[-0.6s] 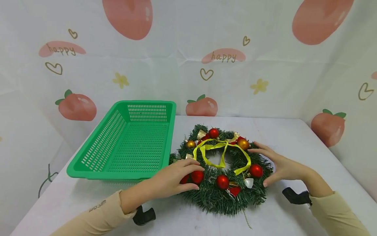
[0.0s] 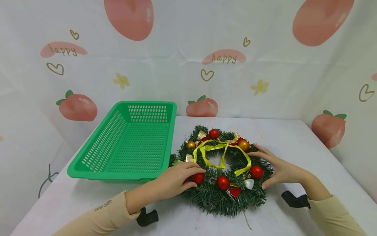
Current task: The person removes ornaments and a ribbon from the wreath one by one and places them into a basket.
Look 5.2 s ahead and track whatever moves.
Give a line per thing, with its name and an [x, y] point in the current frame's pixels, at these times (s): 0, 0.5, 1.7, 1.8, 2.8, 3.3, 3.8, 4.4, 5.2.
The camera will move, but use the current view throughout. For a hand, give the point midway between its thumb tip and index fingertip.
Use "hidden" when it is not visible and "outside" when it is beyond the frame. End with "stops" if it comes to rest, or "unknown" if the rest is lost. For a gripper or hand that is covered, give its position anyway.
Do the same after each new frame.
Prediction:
red ball ornament: [198, 177] [198, 178] [179, 142] [173, 135] [142, 121] [137, 123] [134, 123] [130, 139] [130, 139]
left hand: [200, 180] [199, 180] [179, 145] [173, 138] [141, 121] [136, 123] [132, 123] [129, 118] [180, 142]

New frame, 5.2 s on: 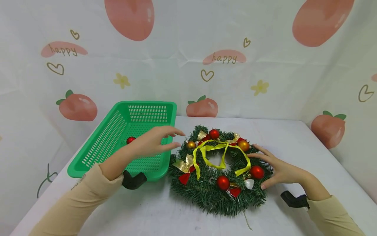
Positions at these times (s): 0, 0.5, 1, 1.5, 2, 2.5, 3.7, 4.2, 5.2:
red ball ornament: [223, 183] [223, 183] [223, 183] [223, 183] [224, 183] [222, 180] [206, 162] [194, 151] [161, 124]
left hand: [180, 142] [208, 174] [223, 185] [224, 182] [223, 183] [221, 180] [205, 162] [191, 152] [157, 124]

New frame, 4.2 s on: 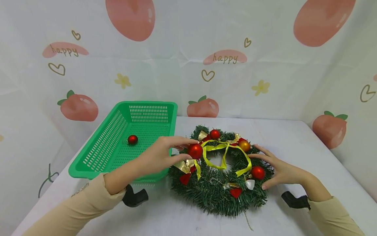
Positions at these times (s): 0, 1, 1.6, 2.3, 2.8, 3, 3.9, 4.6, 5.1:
red ball ornament: [195, 151] [162, 124] [151, 119] [146, 119] [140, 118] [138, 118] hidden [131, 123] [131, 123]
left hand: [192, 152] [158, 124] [148, 119] [144, 119] [137, 116] [133, 117] [157, 117] [189, 124] [198, 123]

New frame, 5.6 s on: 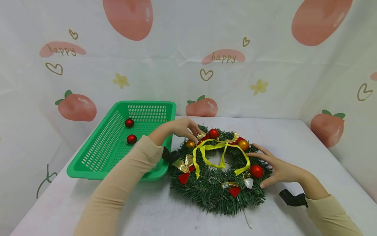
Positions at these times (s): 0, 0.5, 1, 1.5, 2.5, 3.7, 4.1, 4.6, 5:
gold ball ornament: [190, 145] [190, 144] [192, 144] [196, 140] [192, 132] [160, 122] [155, 121] [151, 122] [149, 121]
left hand: [197, 138] [194, 145] [193, 145] [197, 140] [192, 133] [159, 121] [153, 120] [149, 120] [147, 120]

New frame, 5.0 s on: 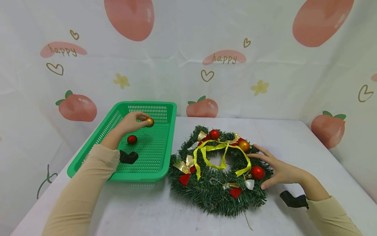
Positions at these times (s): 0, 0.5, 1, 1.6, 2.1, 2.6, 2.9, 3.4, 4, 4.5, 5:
gold ball ornament: [150, 122] [147, 122] [162, 136] stops
left hand: [147, 120] [145, 119] [143, 118] [165, 114] [190, 127] [205, 129] [212, 127] [218, 126] [219, 132] stops

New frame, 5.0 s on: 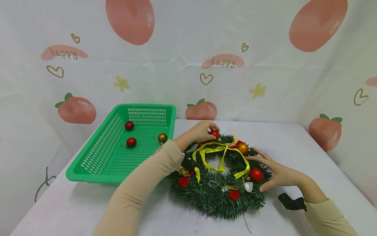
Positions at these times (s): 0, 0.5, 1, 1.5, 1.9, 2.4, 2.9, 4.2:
red ball ornament: [214, 135] [210, 136] [203, 137] [189, 135] [174, 131] [155, 126] [147, 123] [149, 134]
left hand: [217, 136] [213, 137] [204, 139] [189, 136] [173, 132] [154, 125] [145, 121] [141, 120]

